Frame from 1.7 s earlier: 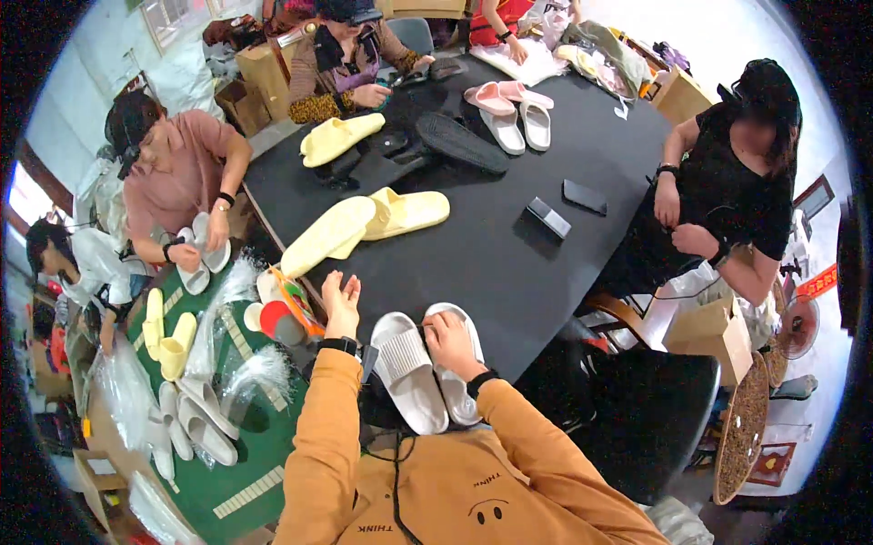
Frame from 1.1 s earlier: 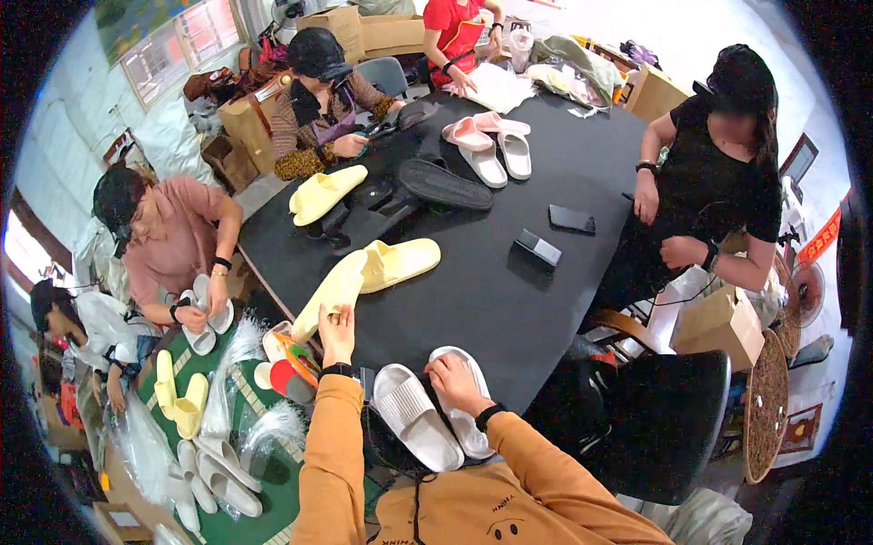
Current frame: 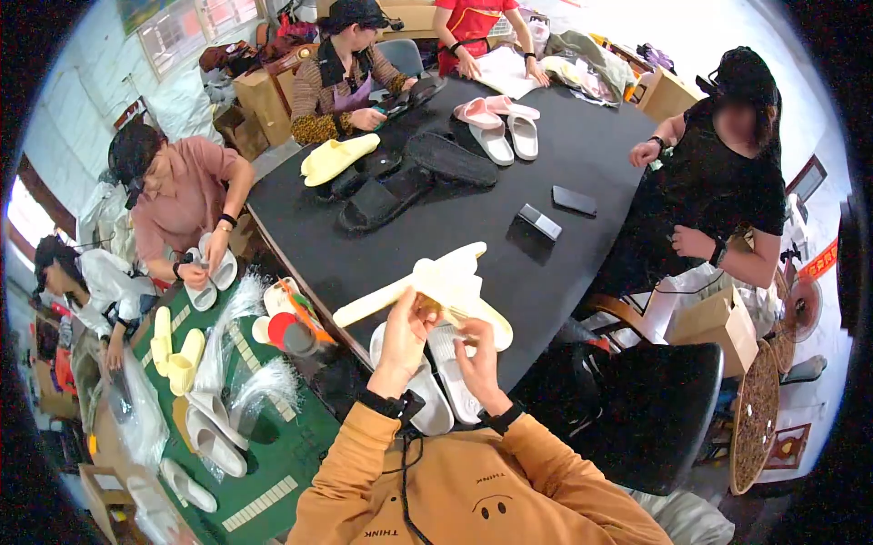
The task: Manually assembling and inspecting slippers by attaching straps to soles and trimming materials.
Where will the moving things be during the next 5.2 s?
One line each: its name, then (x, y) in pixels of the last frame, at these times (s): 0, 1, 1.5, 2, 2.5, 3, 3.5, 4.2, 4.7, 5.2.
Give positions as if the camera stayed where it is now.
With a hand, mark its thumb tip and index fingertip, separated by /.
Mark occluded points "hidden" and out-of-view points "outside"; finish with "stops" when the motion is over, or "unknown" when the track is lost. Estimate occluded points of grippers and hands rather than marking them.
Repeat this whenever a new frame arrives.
white slipper: (420, 392) (420, 392) (420, 392) (420, 392) (420, 392) (403, 374) (392, 377) (209, 459) (203, 497) (203, 497)
white slipper: (454, 375) (454, 375) (454, 375) (454, 375) (454, 375) (456, 368) (442, 375) (253, 451) (204, 485) (204, 485)
yellow slipper: (398, 290) (448, 301) (450, 303) (451, 305) (472, 300) (475, 298) (490, 320) (491, 325) (492, 330) (406, 356)
yellow slipper: (464, 300) (523, 266) (482, 265) (482, 265) (482, 265) (486, 261) (503, 286) (505, 290) (508, 291) (456, 343)
left hand: (408, 287)/(424, 289) (458, 380)/(458, 343) (458, 383)/(464, 348) (458, 382)/(464, 349) (455, 383)/(463, 350) (451, 406)/(449, 377) (445, 396)/(432, 381) (266, 467)/(255, 464) (240, 474)/(218, 471) (356, 405)/(352, 388)
right hand: (454, 343)/(464, 322) (504, 285)/(502, 280) (484, 300)/(482, 299) (471, 299)/(471, 293) (494, 294)/(489, 283) (486, 292)/(480, 274) (510, 310)/(505, 303) (512, 321)/(508, 305) (513, 326)/(509, 308) (444, 364)/(443, 344)

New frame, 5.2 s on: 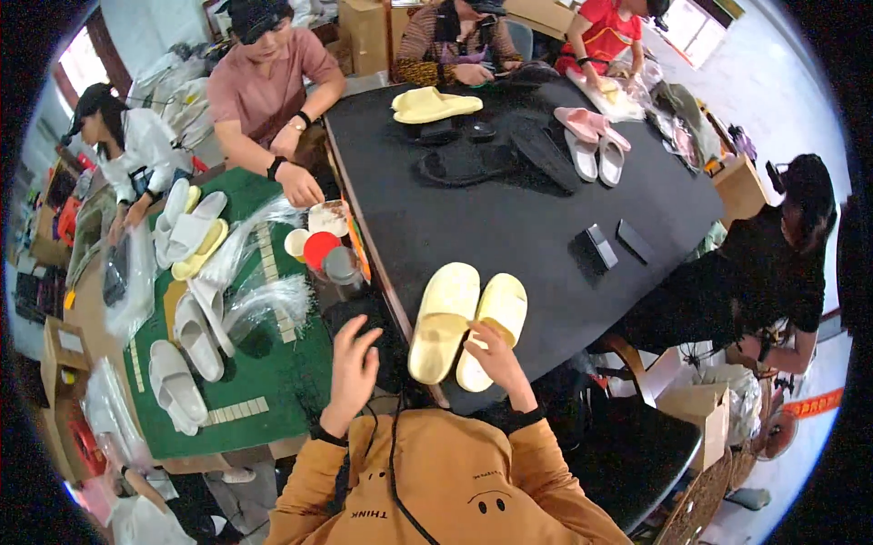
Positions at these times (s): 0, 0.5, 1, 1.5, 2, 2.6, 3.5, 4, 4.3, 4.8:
yellow slipper: (443, 322) (444, 315) (430, 315) (430, 313) (428, 318) (448, 310) (186, 424) (167, 407) stops
yellow slipper: (494, 327) (491, 330) (479, 333) (479, 331) (479, 337) (517, 358) (213, 405) (188, 382) stops
left hand: (372, 351)/(375, 333) (455, 374)/(466, 339) (461, 366)/(463, 336) (470, 361)/(467, 327) (468, 356)/(467, 332) (467, 386)/(462, 376) (207, 410)/(204, 408) (245, 363)/(239, 344) (389, 348)/(399, 336) (444, 322)/(446, 292)
right hand: (469, 342)/(474, 323) (502, 341)/(518, 318) (496, 351)/(506, 331) (504, 346)/(509, 332) (518, 342)/(513, 340) (528, 340)/(522, 335) (524, 340)/(520, 337) (518, 343)/(513, 340) (517, 342)/(512, 340) (530, 334)/(524, 332)

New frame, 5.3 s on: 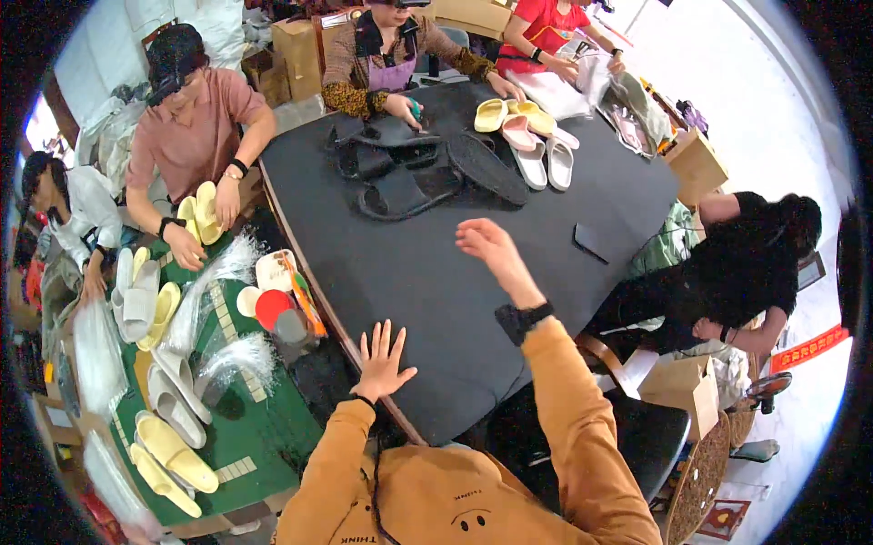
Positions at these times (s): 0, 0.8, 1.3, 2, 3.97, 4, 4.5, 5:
black slipper: (409, 192) (410, 235) (455, 368) (420, 385) (406, 384) stops
black slipper: (387, 158) (387, 158) (421, 286) (420, 307) (455, 379) stops
black slipper: (487, 169) (487, 169) (487, 169) (487, 169) (505, 285) (506, 287) (511, 301) (515, 288)
black slipper: hidden hidden hidden (470, 211) (489, 263) (489, 266) (465, 317) (468, 317)
left hand: (414, 371)/(400, 329) (416, 378)/(403, 336) (399, 394)/(389, 354) (384, 410)/(349, 378) (418, 404)/(418, 364) stops
right hand: (468, 232)/(460, 226) (408, 245)/(421, 244) (454, 386)/(470, 385) (438, 327)/(434, 305) (540, 225)/(525, 216) (541, 225)/(526, 215) (502, 297)/(505, 280) (499, 338)/(509, 317)

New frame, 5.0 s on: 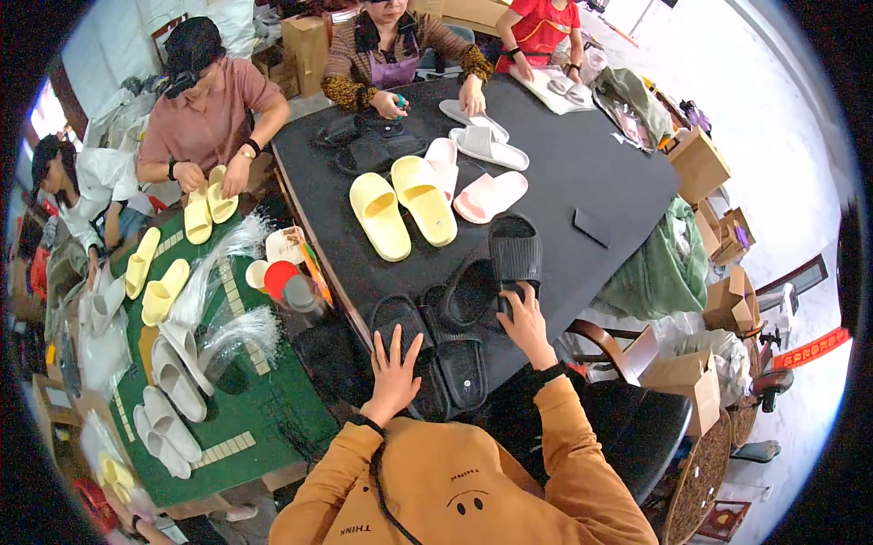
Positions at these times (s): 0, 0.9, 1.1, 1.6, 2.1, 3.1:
black slipper: (514, 262) (515, 305) stops
black slipper: (469, 292) (471, 286) (470, 283) (481, 278) stops
left hand: (417, 379)/(420, 335) (417, 380)/(420, 336) (417, 378)/(422, 335) (421, 377)/(426, 334) (398, 376)/(378, 344) (273, 366)/(270, 363)
right hand: (500, 313)/(509, 292) (496, 334)/(518, 319) (464, 328)/(464, 301) (482, 318)/(470, 306) (452, 339)/(448, 316) (440, 356)/(440, 328)

